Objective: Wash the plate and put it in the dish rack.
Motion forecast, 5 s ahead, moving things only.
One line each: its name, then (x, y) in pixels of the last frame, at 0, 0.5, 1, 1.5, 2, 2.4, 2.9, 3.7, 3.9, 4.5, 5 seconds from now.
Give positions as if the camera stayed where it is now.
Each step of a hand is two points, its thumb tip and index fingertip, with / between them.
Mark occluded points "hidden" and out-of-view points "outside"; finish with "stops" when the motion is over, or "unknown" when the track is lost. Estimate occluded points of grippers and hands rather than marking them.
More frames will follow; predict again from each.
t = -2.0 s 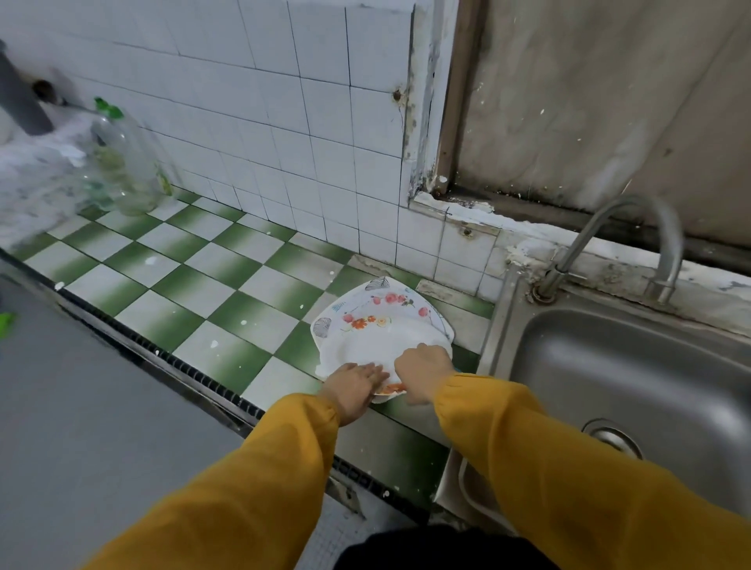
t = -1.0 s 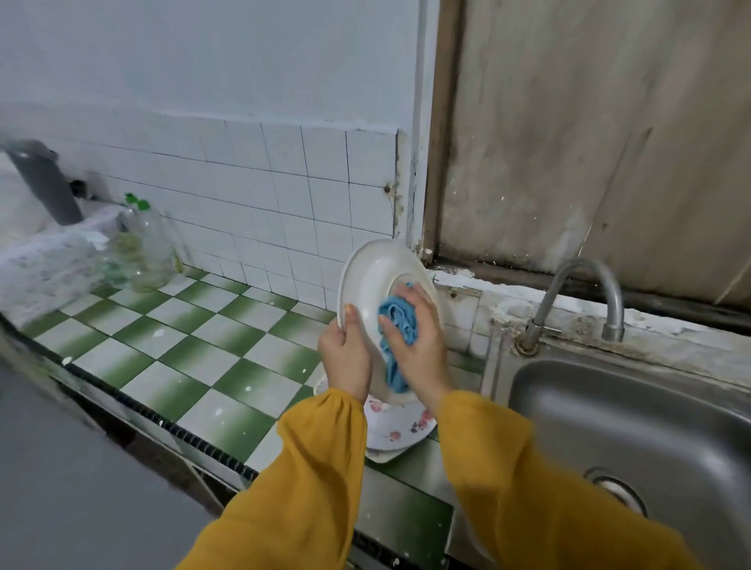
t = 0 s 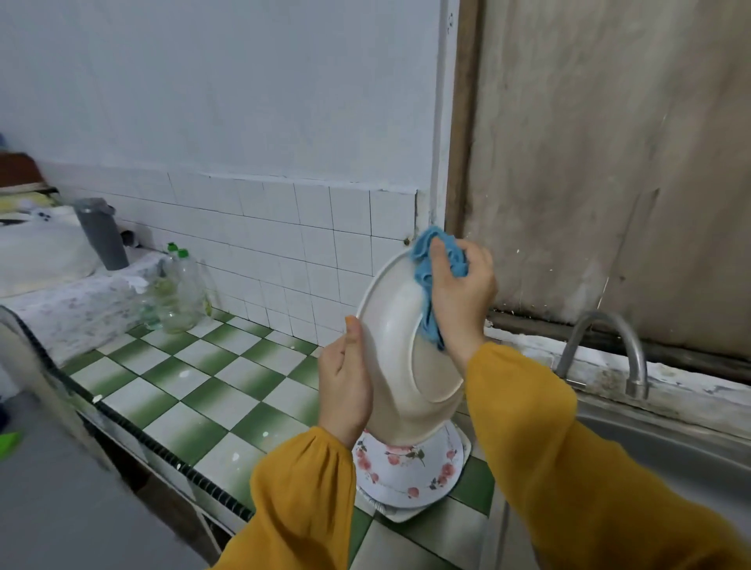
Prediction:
white plate with orange flowers: (408, 347) (395, 346) (392, 341) (396, 352) (398, 338) (406, 351) (409, 363) (351, 312) (349, 303) (364, 327) (390, 353)
blue cloth: (432, 276) (361, 379) (461, 301) (389, 297) (390, 308) (415, 314) (416, 289) (377, 379) (416, 365) (452, 287) (467, 329)
left hand: (349, 314)/(360, 364) (314, 329)/(350, 342) (303, 314)/(336, 355) (329, 319)/(369, 370) (314, 313)/(347, 345) (328, 321)/(349, 369) (355, 317)/(352, 375) (254, 309)/(281, 337) (238, 302)/(273, 324) (283, 295)/(272, 355) (296, 337)/(322, 378)
right hand: (433, 242)/(436, 252) (353, 394)/(353, 382) (464, 274)/(454, 289) (384, 268)/(377, 250) (391, 295)/(397, 253) (409, 290)/(429, 254) (416, 254)/(417, 242) (357, 387)/(390, 325) (403, 359)/(438, 306) (441, 270)/(453, 227) (477, 286)/(467, 305)

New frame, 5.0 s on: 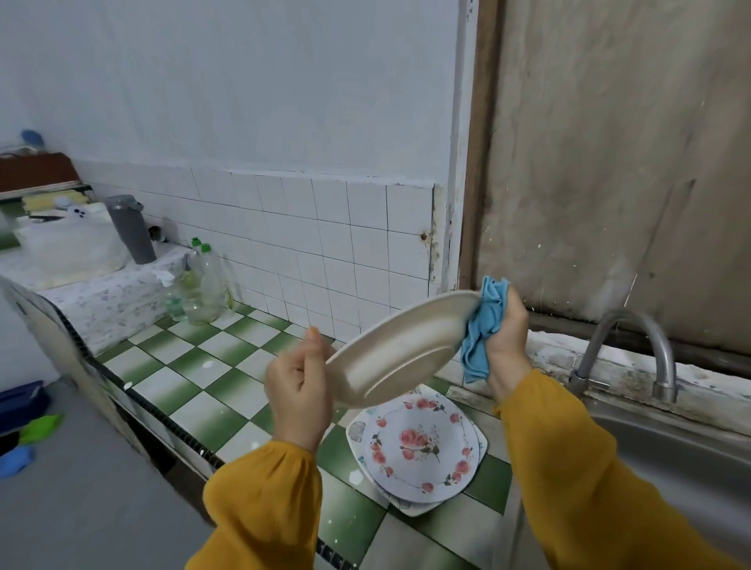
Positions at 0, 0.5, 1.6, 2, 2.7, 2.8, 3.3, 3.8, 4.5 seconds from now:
white plate with orange flowers: (402, 350) (391, 366) (395, 351) (425, 367) (432, 389) (433, 366) (434, 395) (430, 380) (449, 376)
blue cloth: (482, 327) (487, 368) (394, 372) (392, 367) (418, 312) (387, 347) (417, 316) (473, 320) (416, 347)
left hand: (308, 333)/(334, 373) (309, 355)/(315, 324) (331, 323)/(325, 274) (361, 335)/(361, 286) (384, 353)/(389, 305) (362, 339)/(365, 289) (385, 358)/(383, 303) (381, 347)/(378, 302) (392, 342)/(388, 298)
right hand: (494, 283)/(483, 302) (451, 334)/(452, 343) (383, 381)/(382, 331) (374, 382)/(397, 318) (422, 291)/(462, 253) (385, 348)/(414, 295) (422, 287)/(457, 247) (484, 292)/(534, 273) (405, 343)/(448, 291)

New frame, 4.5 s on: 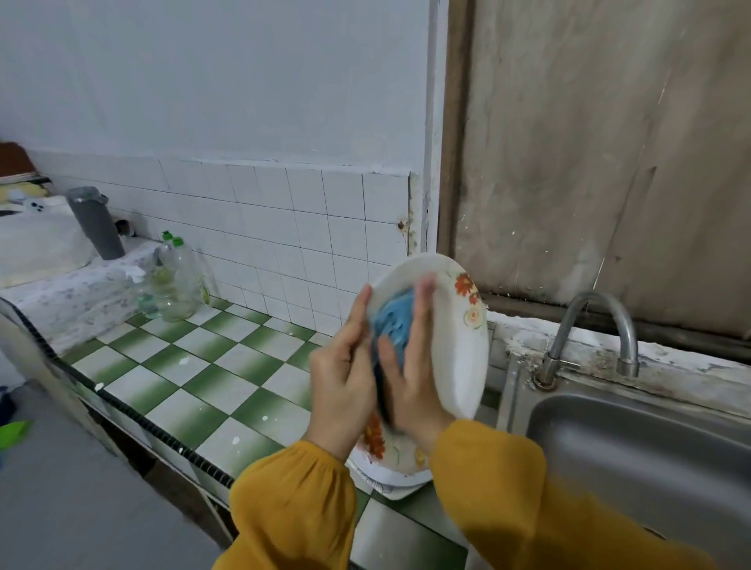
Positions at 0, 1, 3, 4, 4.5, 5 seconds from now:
white plate with orange flowers: (425, 358) (410, 368) (359, 375) (591, 499) outside hidden
blue cloth: (392, 333) (372, 355) (469, 374) outside hidden hidden
left hand: (368, 328)/(362, 284) (348, 335)/(338, 295) (291, 347)/(299, 385) (486, 451)/(495, 457) outside outside
right hand: (380, 328)/(422, 276) (365, 353)/(401, 290) (464, 341)/(456, 356) outside/(729, 522) unknown

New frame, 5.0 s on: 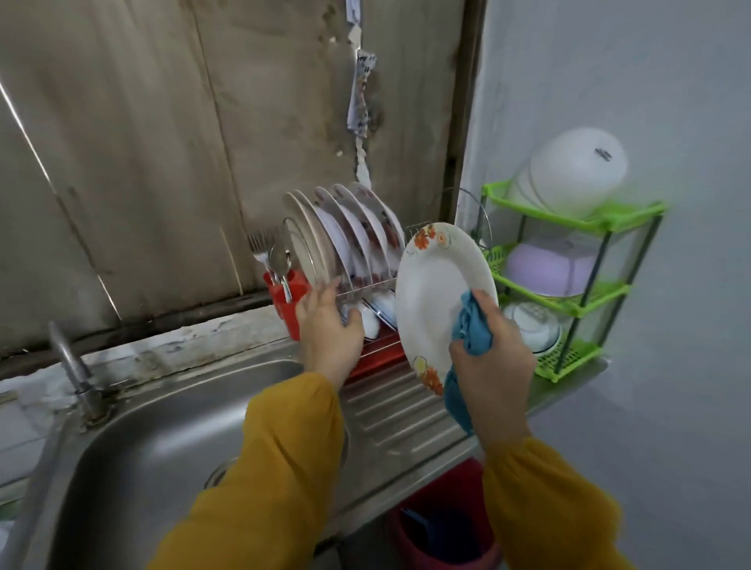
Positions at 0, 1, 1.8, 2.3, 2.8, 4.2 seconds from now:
white plate with orange flowers: (444, 308) (457, 131) (453, 151) (439, 191) (437, 183) (411, 195)
blue cloth: (468, 350) (482, 173) (470, 181) (453, 214) (453, 214) (443, 258)
left hand: (351, 303)/(335, 272) (390, 197)/(382, 172) (426, 209)/(419, 176) (414, 211)/(389, 176) (401, 223)/(375, 204) (398, 217)/(374, 193)
right hand: (459, 341)/(477, 289) (477, 169)/(498, 119) (465, 179)/(480, 133) (449, 215)/(461, 175) (447, 218)/(462, 177) (432, 256)/(433, 222)

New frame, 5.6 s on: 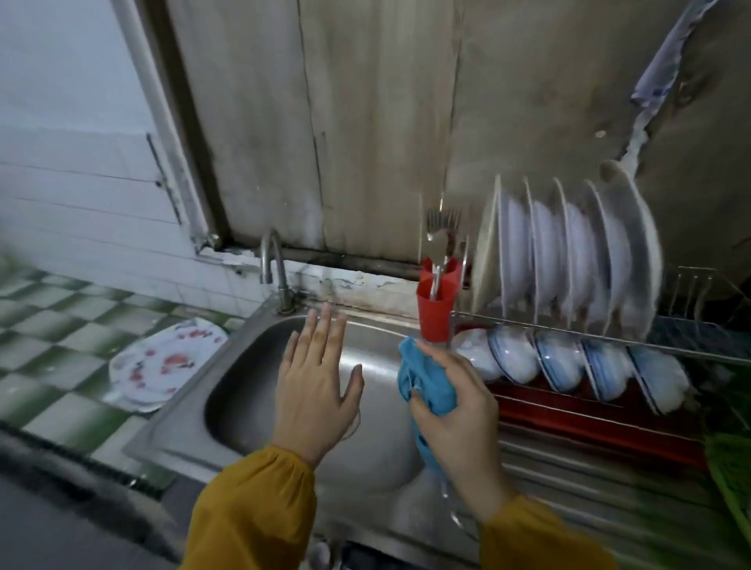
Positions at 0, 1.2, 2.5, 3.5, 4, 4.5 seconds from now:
blue cloth: (426, 390) (148, 372) (151, 395) (124, 270) (115, 259) (68, 213)
white plate with pink roses: (171, 362) (171, 362) (148, 382) (119, 289) (64, 249) (79, 257)
left hand: (357, 366)/(340, 317) (95, 413)/(114, 400) (114, 404)/(127, 393) (29, 267)/(24, 246) outside outside
right hand: (414, 396)/(418, 344) (134, 368)/(133, 343) (146, 398)/(146, 389) (123, 258)/(137, 252) (117, 242)/(124, 232) (63, 185)/(63, 189)

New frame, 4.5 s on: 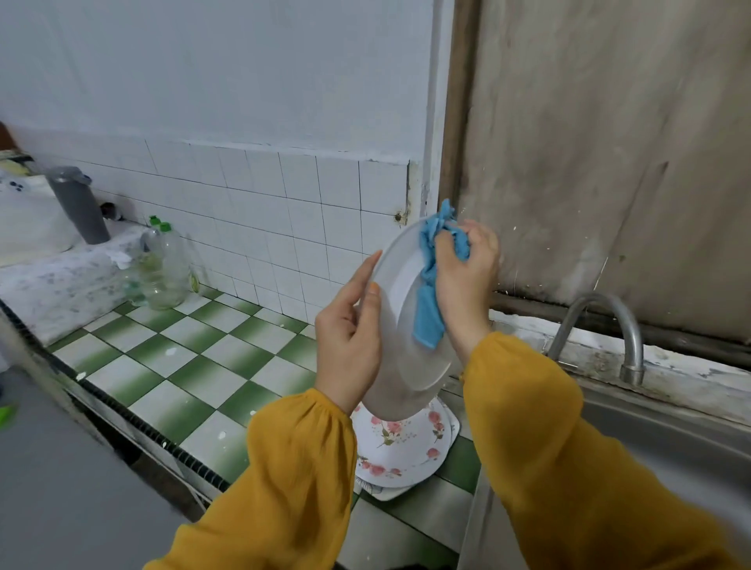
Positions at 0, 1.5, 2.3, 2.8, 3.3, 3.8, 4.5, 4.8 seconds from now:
blue cloth: (437, 270) (483, 308) (358, 341) (363, 302) (357, 301) (377, 313) (375, 344) (398, 288)
white plate with pink roses: (411, 320) (399, 316) (396, 358) (386, 339) (398, 339) (387, 351) (366, 328) (375, 350)
left hand: (372, 282)/(379, 249) (294, 301)/(330, 282) (338, 322)/(331, 281) (339, 316)/(340, 267) (341, 321)/(345, 268) (350, 329)/(354, 281) (311, 313)/(294, 268) (333, 330)/(342, 279)
right hand: (438, 234)/(436, 240) (501, 269)/(501, 292) (345, 303)/(342, 280) (361, 294)/(372, 262) (359, 290)/(365, 251) (375, 300)/(390, 260) (368, 341)/(382, 296) (393, 276)/(423, 249)

